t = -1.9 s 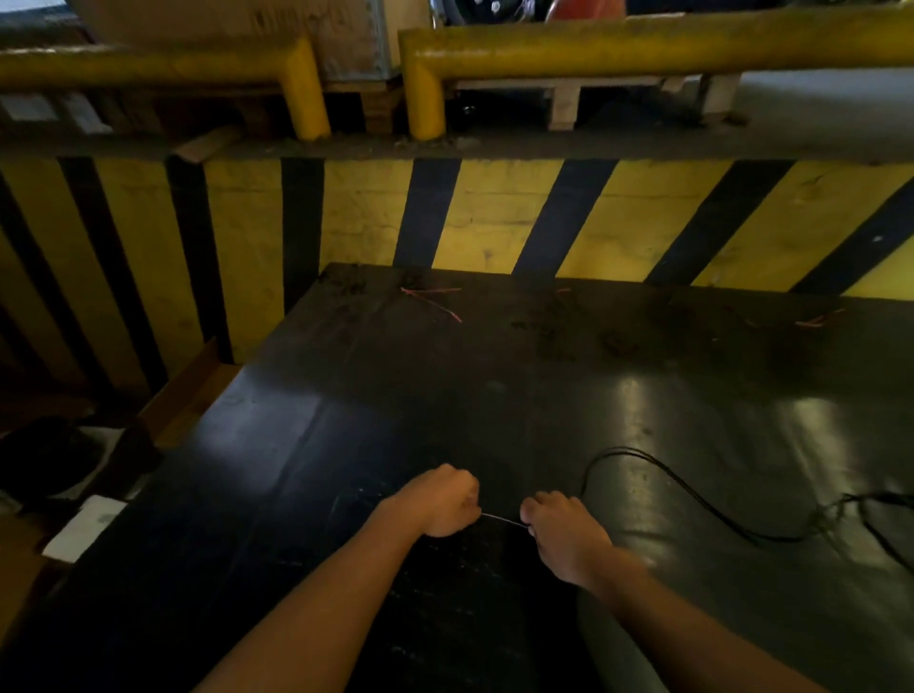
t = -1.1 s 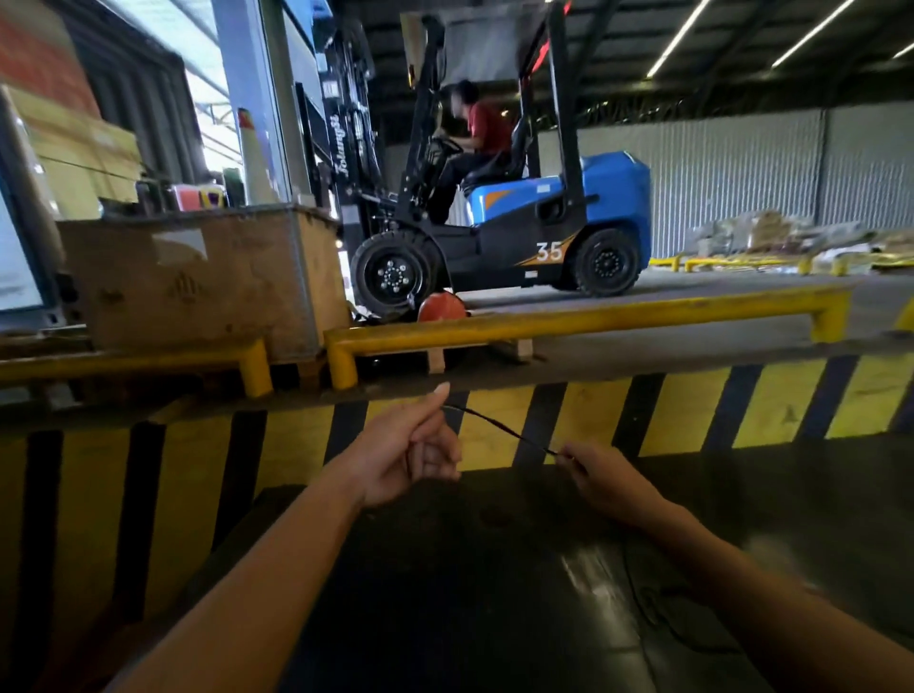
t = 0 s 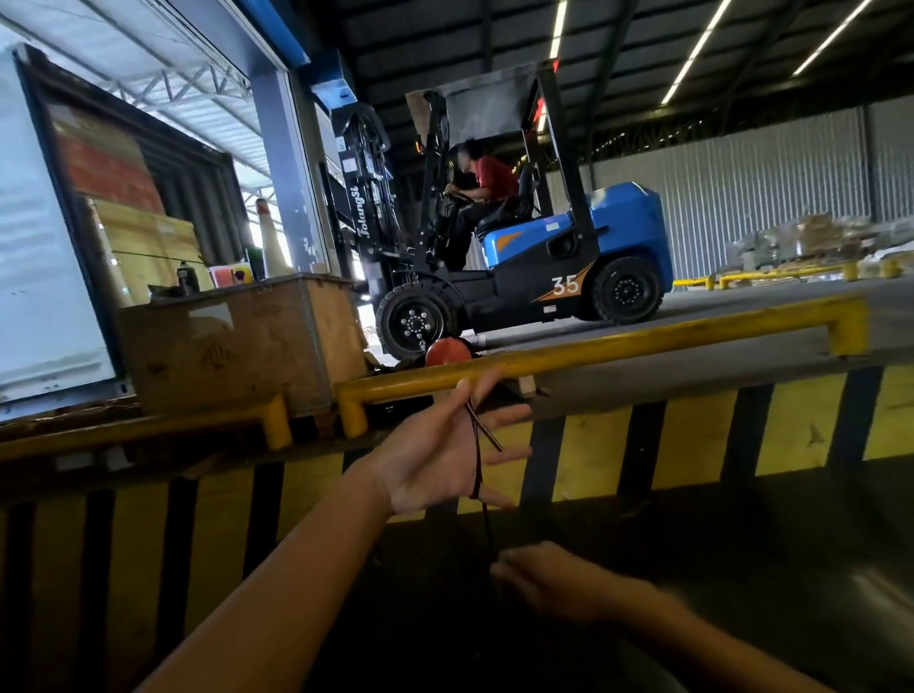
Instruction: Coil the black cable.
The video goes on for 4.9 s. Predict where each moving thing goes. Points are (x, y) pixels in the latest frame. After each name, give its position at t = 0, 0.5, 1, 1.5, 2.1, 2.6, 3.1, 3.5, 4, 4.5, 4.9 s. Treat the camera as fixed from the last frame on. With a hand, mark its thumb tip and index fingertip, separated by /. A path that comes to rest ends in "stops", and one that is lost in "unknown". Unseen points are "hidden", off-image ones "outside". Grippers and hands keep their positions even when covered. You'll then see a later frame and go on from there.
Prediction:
black cable: (478, 479) (510, 492) (485, 461) (508, 498) (458, 420) (511, 416) (500, 468) (459, 518) (470, 404) (473, 400) (450, 455)
left hand: (480, 386)/(516, 378) (514, 486)/(528, 491) (469, 388)/(494, 373) (535, 467)/(535, 471) (460, 423)/(460, 448) (467, 363)/(508, 357) (451, 411)/(460, 435) (466, 548)/(449, 547) (501, 427)/(485, 451) (431, 352)/(484, 340) (451, 406)/(472, 407)
right hand: (492, 563)/(488, 583) (562, 417)/(569, 424) (510, 583)/(498, 569) (547, 465)/(556, 463) (561, 496)/(578, 512) (594, 530)/(588, 533) (626, 467)/(624, 489) (742, 390)/(725, 416) (521, 468)/(511, 465) (516, 477)/(528, 511) (535, 477)/(539, 480)

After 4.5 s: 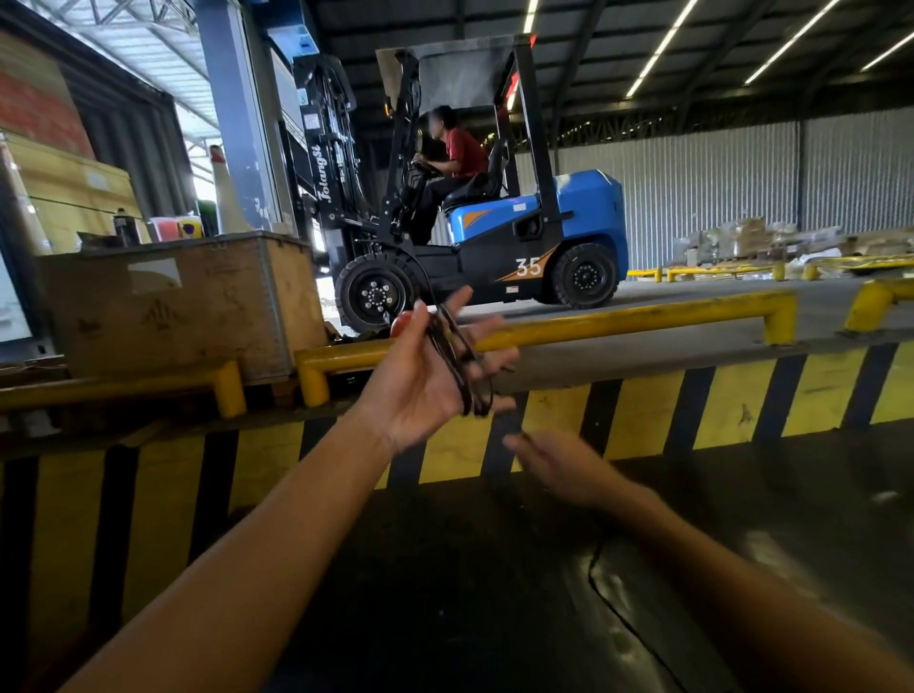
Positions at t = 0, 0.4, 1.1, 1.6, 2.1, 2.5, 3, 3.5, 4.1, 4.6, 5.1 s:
black cable: (460, 364) (434, 418) (427, 368) (488, 464) (457, 447) (479, 378) (452, 435) (467, 370) (457, 497) (451, 458) (467, 531)
left hand: (432, 309)/(485, 300) (442, 367)/(460, 370) (400, 323)/(439, 316) (501, 407)/(542, 428) (475, 404)/(486, 415) (450, 320)/(503, 317) (479, 387)/(494, 396) (428, 311)/(482, 306) (484, 442)/(511, 458) (455, 403)/(481, 406) (489, 472)/(509, 515)
right hand: (505, 437)/(516, 469) (527, 436)/(529, 440) (472, 508)/(475, 514) (548, 361)/(550, 373) (538, 401)/(544, 405) (518, 415)/(515, 436) (518, 389)/(526, 393) (473, 461)/(477, 483) (521, 418)/(521, 424) (462, 560)/(452, 547) (525, 464)/(509, 444)

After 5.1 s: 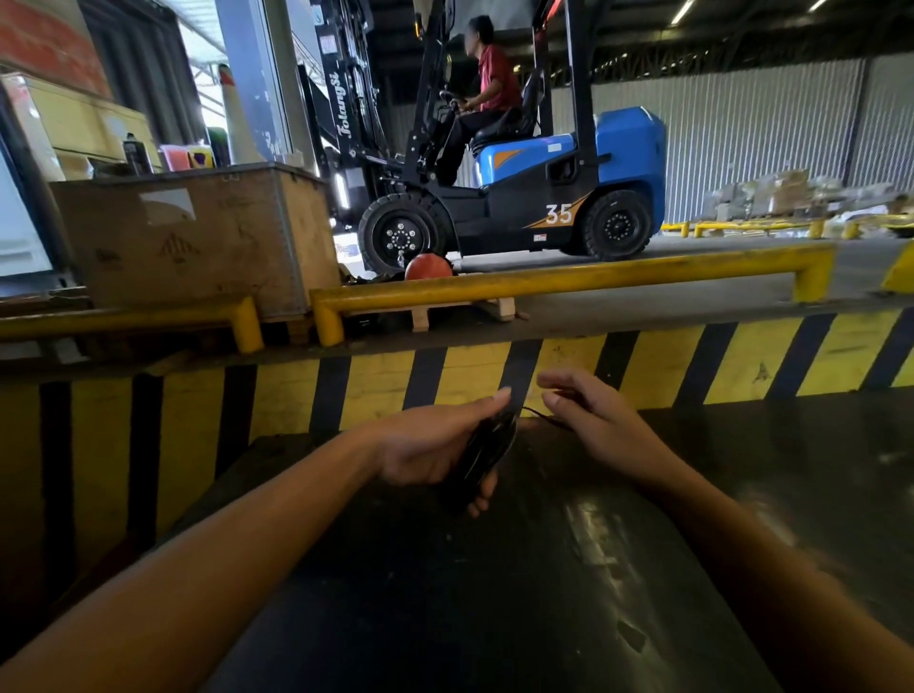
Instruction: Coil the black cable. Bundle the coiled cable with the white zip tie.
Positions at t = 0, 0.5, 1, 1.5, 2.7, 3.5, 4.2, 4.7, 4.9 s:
black cable: (483, 454) (457, 368) (497, 494) (462, 509) outside (454, 570) (468, 504) stops
small black-and-white tie strip: hidden hidden hidden hidden (470, 656) (495, 494) (499, 413) (487, 432) (485, 431)
left hand: (508, 398)/(524, 443) (474, 311)/(487, 323) (542, 441)/(514, 487) (493, 429)/(453, 473) (465, 692)/outside (493, 505)/(503, 524) (473, 424)/(486, 399) (484, 436)/(496, 450) (478, 431)/(484, 447)
right hand: (543, 395)/(528, 376) (465, 496)/(457, 511) (529, 404)/(505, 415) (505, 447)/(479, 438) (483, 656)/(478, 636) (505, 501)/(491, 494) (511, 408)/(506, 403) (496, 425)/(483, 424) (498, 413)/(497, 399)

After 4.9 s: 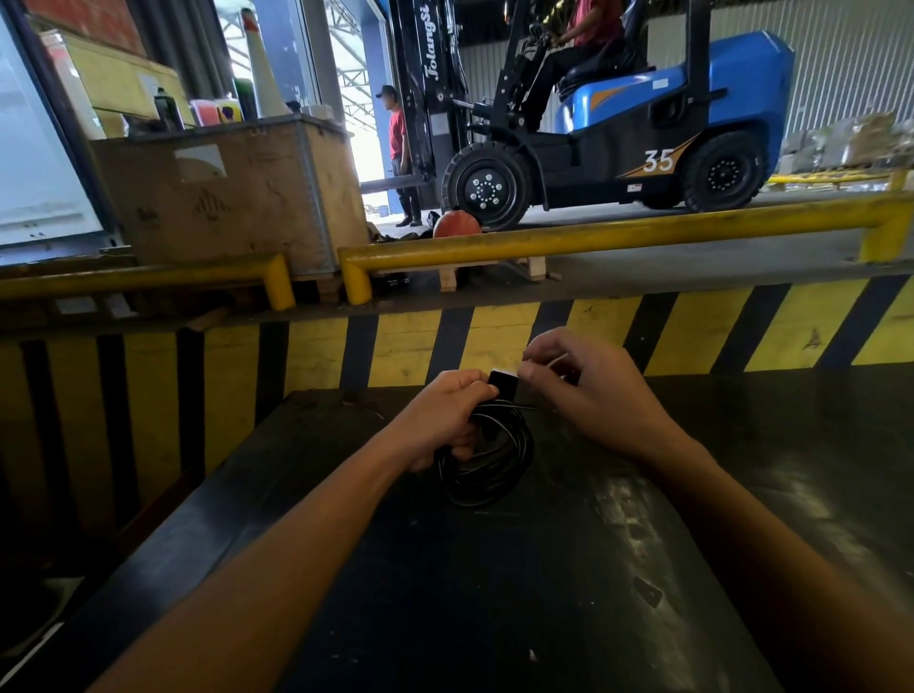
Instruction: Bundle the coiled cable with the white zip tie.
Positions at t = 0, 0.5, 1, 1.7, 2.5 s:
black cable: (487, 457) (486, 450) (480, 446) (494, 423) (482, 557)
small black-and-white tie strip: (503, 384) (491, 368) (484, 368) (508, 356) (516, 558)
left hand: (496, 385)/(502, 401) (489, 371)/(499, 385) (486, 369)/(496, 382) (496, 352)/(507, 376) (478, 538)/(477, 510)
right hand: (516, 366)/(516, 353) (496, 408)/(496, 391) (495, 408)/(490, 391) (506, 350)/(506, 359) (549, 591)/(557, 579)

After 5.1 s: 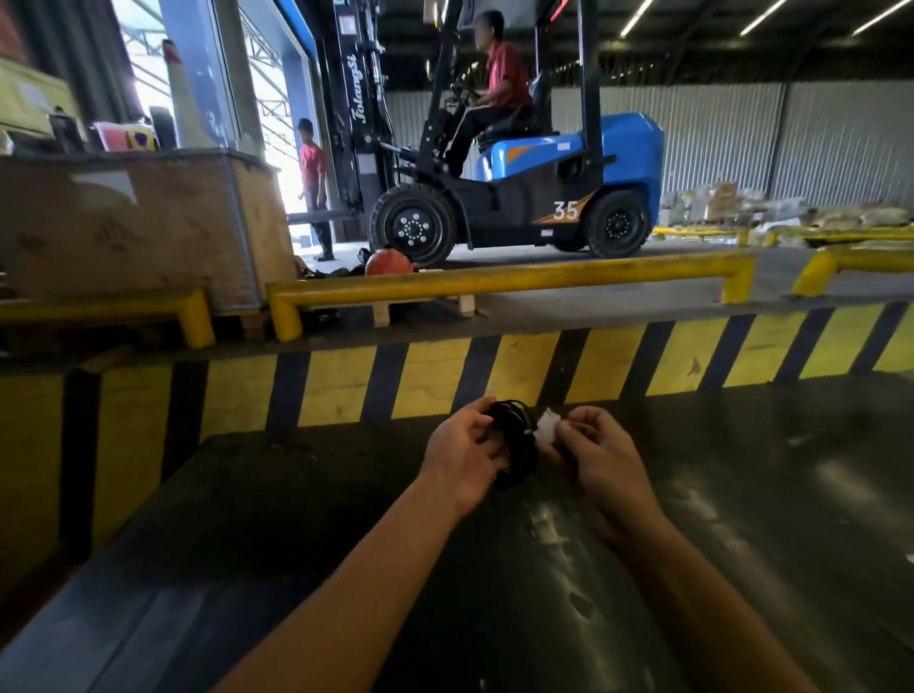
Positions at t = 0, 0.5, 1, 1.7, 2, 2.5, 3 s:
black cable: (511, 440) (513, 415) (534, 425) (528, 441) (508, 443) (499, 440) (492, 499)
small white tie strip: (547, 426) (541, 404) (552, 402) (521, 403) (504, 420) (500, 433) (491, 514)
left hand: (488, 421)/(497, 402) (497, 399)/(505, 368) (524, 401)/(525, 366) (519, 386)/(519, 385) (510, 404)/(502, 390) (503, 415)/(494, 393) (490, 495)/(489, 487)
right hand: (560, 423)/(553, 416) (556, 406)/(555, 396) (568, 401)/(573, 393) (534, 402)/(545, 383) (516, 411)/(521, 392) (510, 425)/(497, 421) (500, 506)/(492, 492)

